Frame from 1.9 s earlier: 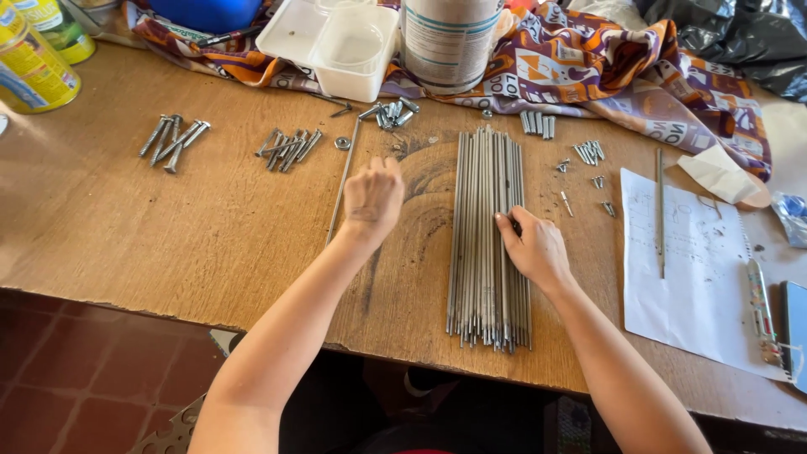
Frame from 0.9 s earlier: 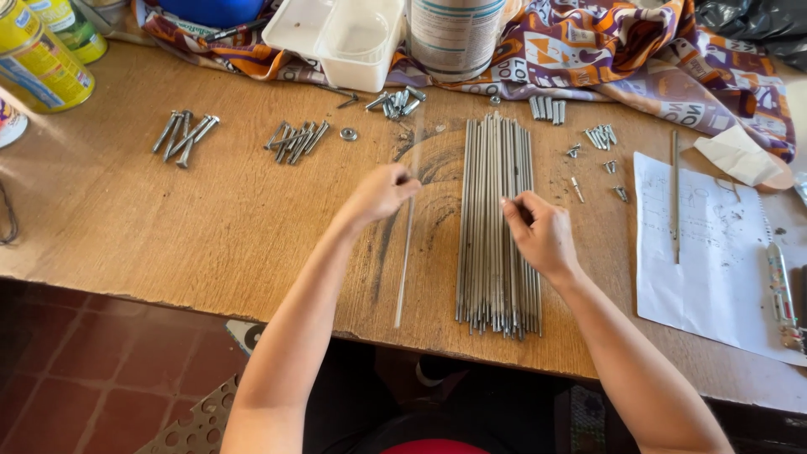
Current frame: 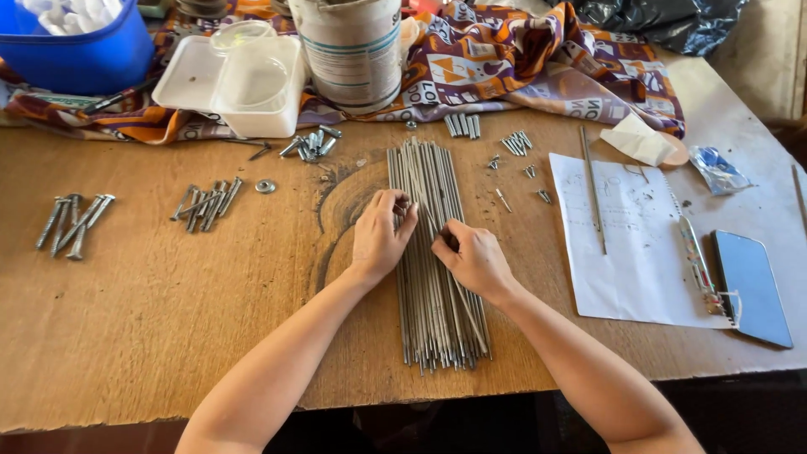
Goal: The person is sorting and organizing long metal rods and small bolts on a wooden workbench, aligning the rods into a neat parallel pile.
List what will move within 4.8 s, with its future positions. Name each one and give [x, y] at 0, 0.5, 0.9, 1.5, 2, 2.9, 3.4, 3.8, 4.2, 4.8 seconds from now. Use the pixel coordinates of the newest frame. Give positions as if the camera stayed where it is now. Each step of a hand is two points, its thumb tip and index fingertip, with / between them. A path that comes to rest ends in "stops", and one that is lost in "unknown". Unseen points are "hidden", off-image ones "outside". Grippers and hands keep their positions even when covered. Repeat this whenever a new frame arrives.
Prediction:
long grey metal rod: [444, 246] [434, 232] [447, 258] [454, 233] hidden hidden hidden hidden hidden hidden
left hand: [414, 209]/[406, 203] [405, 202]/[414, 170] [399, 199]/[401, 195] [464, 257]/[457, 272] [472, 283]/[467, 235] [480, 379]/[490, 338] [481, 374]/[487, 337] stops
right hand: [438, 239]/[443, 249] [430, 246]/[436, 254] [455, 232]/[441, 240] [450, 223]/[449, 241] [438, 246]/[448, 255] [396, 138]/[398, 147] [398, 149]/[396, 145] [489, 162]/[496, 153] [595, 204]/[599, 190] [584, 190]/[594, 187]

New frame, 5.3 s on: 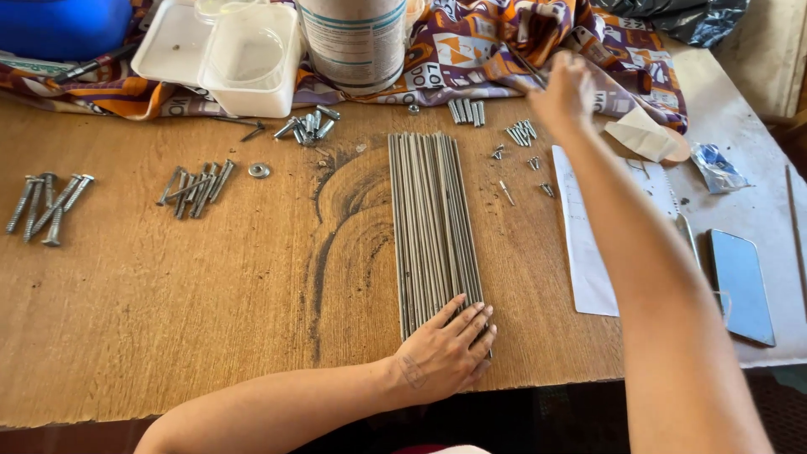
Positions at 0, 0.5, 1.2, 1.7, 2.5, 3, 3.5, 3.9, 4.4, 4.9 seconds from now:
pair of short metal rods: [542, 78] [553, 94] stops
small bunch of long metal rods: hidden hidden hidden [450, 240] [434, 231] [435, 226] [434, 228] [436, 230] [445, 238] [441, 235]
long grey metal rod: hidden hidden hidden [501, 251] [490, 252] [482, 248] [490, 247] [492, 245] [448, 239] hidden
left hand: [491, 367]/[497, 329] [493, 362]/[486, 318] [498, 372]/[489, 320] [460, 263]/[460, 243] [443, 243]/[450, 237] [445, 241]/[451, 234] [443, 240]/[449, 233] [446, 241]/[451, 235] [455, 251]/[461, 245] [449, 245]/[455, 241]
right hand: [535, 95]/[556, 69] [483, 219]/[486, 199] [465, 220]/[466, 215] [462, 216]/[460, 209] [484, 233]/[492, 225] [470, 227]/[480, 209] [491, 231]/[492, 217] [473, 224]/[492, 230] [455, 222]/[452, 223] [474, 222]/[480, 214]

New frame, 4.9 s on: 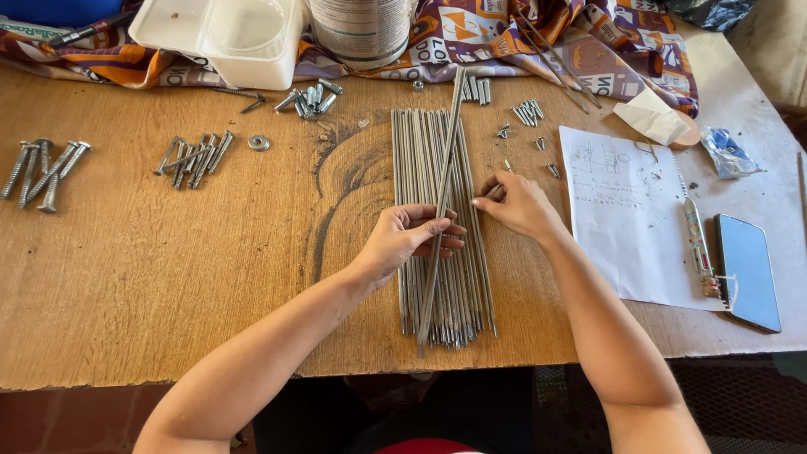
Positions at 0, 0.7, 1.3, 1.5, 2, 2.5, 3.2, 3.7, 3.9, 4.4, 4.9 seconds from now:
small bunch of long metal rods: [440, 211] [438, 210] [423, 204] [441, 214] [446, 207] [437, 198] [443, 207] [434, 201] [431, 198] stops
long grey metal rod: [478, 224] [484, 225] [482, 210] [462, 214] [468, 203] [480, 194] hidden hidden hidden hidden hidden
long grey metal rod: hidden hidden hidden hidden hidden hidden hidden [476, 218] [477, 219] [486, 224] [480, 201]
left hand: [448, 221]/[455, 218] [446, 219]/[453, 214] [431, 206]/[438, 203] [445, 222]/[450, 217] [449, 223]/[456, 215] [441, 213]/[450, 208] [451, 220]/[456, 212] [441, 212]/[446, 201] [440, 209]/[445, 202] stops
right hand: [475, 202]/[481, 194] [480, 200]/[490, 202] [482, 190]/[479, 191] [462, 197]/[461, 199] [470, 185]/[468, 187] [489, 176]/[485, 179] [476, 173]/[475, 175] [472, 204]/[479, 201] [468, 205]/[479, 205] [477, 212]/[491, 216] [478, 189]/[478, 192]

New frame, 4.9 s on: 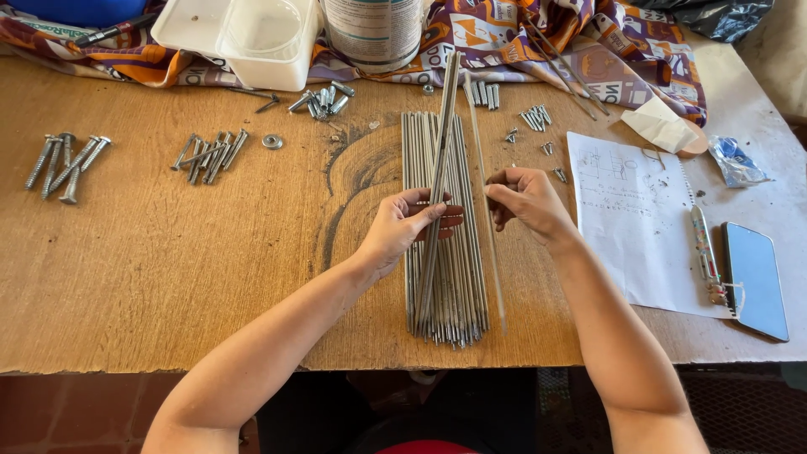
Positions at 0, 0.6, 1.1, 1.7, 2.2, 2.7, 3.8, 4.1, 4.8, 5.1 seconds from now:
long grey metal rod: [487, 202] [457, 203] hidden hidden hidden hidden hidden hidden hidden hidden
long grey metal rod: hidden hidden hidden [483, 220] [482, 220] [496, 227] [495, 231] [491, 230] [487, 192] [465, 200]
left hand: [443, 205]/[449, 197] [456, 217]/[458, 206] [450, 213]/[455, 206] [449, 212]/[453, 204] [447, 212]/[452, 203] [447, 212]/[450, 203] [449, 211]/[451, 203] [448, 212]/[451, 203] [447, 211]/[450, 202] [454, 215]/[455, 203]
right hand: [485, 190]/[485, 193] [460, 195]/[459, 195] [474, 201]/[479, 197] [473, 198]/[485, 199] [473, 203]/[485, 206] [489, 215]/[499, 219] [489, 214]/[498, 215] [487, 206]/[494, 206] [492, 183]/[488, 189] [469, 186]/[466, 194]

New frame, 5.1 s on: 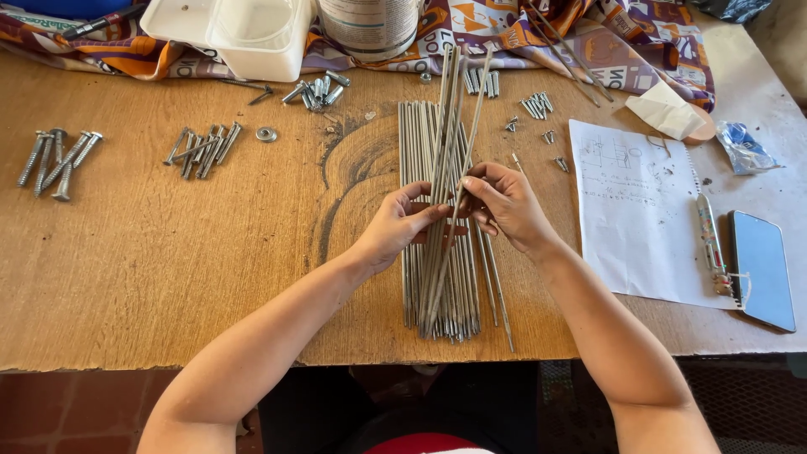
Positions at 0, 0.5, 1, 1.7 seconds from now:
long grey metal rod: [487, 237] [487, 237] [489, 236] [463, 202]
left hand: [450, 207]/[452, 195] [450, 217]/[450, 201] [449, 212]/[453, 199] [455, 224]/[455, 204]
right hand: [466, 178]/[463, 185] [473, 182]/[477, 191] [470, 214]/[490, 221] [466, 186]/[466, 192]

